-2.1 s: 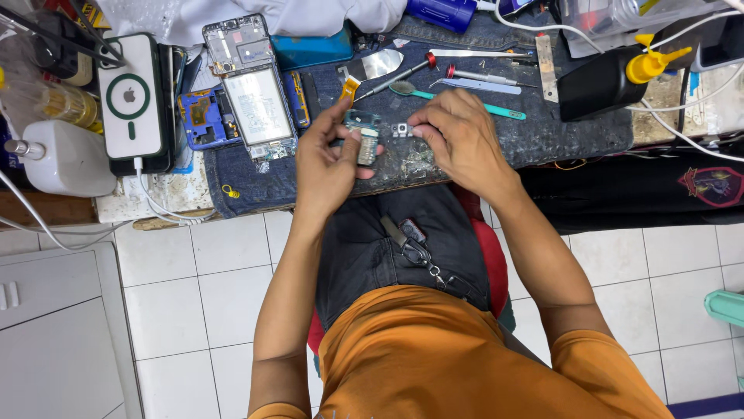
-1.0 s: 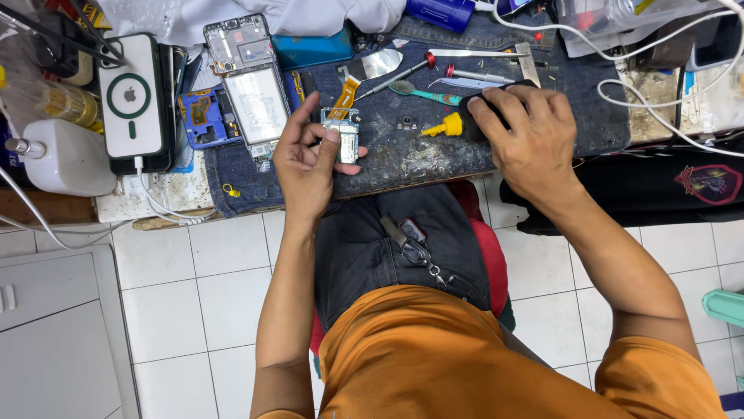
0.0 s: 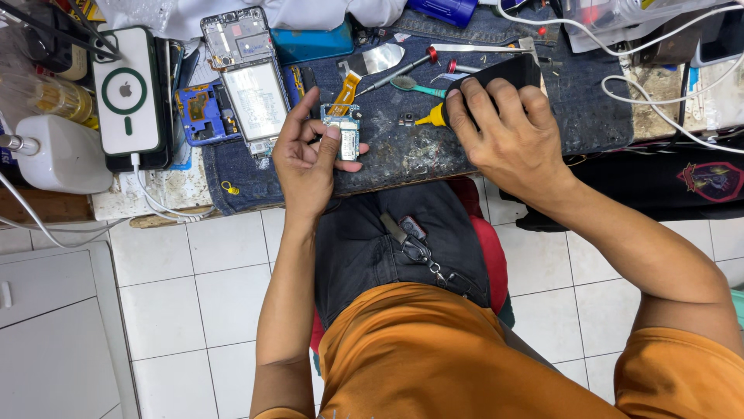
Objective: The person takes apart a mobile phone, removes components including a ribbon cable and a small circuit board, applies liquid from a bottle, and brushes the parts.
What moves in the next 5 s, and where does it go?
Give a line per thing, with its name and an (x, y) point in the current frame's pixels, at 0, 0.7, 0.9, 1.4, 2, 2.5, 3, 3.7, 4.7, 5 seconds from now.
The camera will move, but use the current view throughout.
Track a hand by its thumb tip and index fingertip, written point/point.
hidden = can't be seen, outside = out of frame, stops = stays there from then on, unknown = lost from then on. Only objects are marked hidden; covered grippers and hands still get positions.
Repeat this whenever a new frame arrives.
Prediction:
black bottle with yellow nozzle: (488, 91) (477, 93) (468, 95) (474, 115) (417, 96) (406, 97) (428, 97) (464, 127) (514, 120) (522, 103)
left hand: (336, 128)/(312, 88) (336, 130)/(312, 89) (336, 131)/(313, 90) (342, 136)/(323, 93) (353, 143)/(336, 94) (354, 143)/(336, 95) (354, 141)/(337, 94) (310, 116)/(334, 94) (332, 133)/(315, 101) (344, 145)/(330, 113)
right hand: (468, 114)/(460, 87) (454, 117)/(445, 90) (449, 118)/(440, 91) (472, 122)/(459, 96) (396, 126)/(387, 93) (385, 124)/(379, 92) (404, 126)/(396, 93) (437, 144)/(452, 102) (508, 130)/(550, 105) (510, 117)/(570, 80)

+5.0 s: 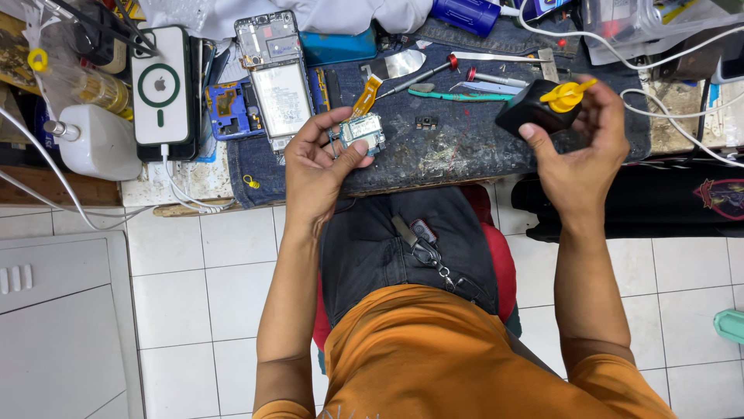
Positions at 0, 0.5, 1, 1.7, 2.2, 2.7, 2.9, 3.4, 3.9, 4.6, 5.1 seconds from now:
small phone circuit board: (360, 134) (393, 152) (387, 160) (385, 156) (384, 157) (384, 156) (384, 154) (385, 154) (386, 155) (337, 153) (338, 151)
tiny phone camera module: hidden hidden hidden hidden hidden hidden hidden (397, 142) (400, 145) (379, 122) hidden
left hand: (363, 145)/(351, 113) (393, 162)/(388, 129) (393, 159)/(379, 131) (393, 155)/(369, 114) (389, 154)/(366, 114) (391, 156)/(369, 115) (392, 154)/(370, 115) (392, 153)/(366, 114) (396, 154)/(372, 116) (344, 150)/(308, 119) (344, 148)/(307, 119)
right hand: (527, 123)/(588, 89) (424, 167)/(429, 146) (422, 154)/(437, 118) (408, 158)/(412, 150) (403, 156)/(412, 148) (406, 160)/(409, 148) (406, 158)/(411, 145) (407, 160)/(409, 147) (407, 162)/(411, 147) (393, 125)/(395, 124) (369, 130)/(372, 115)

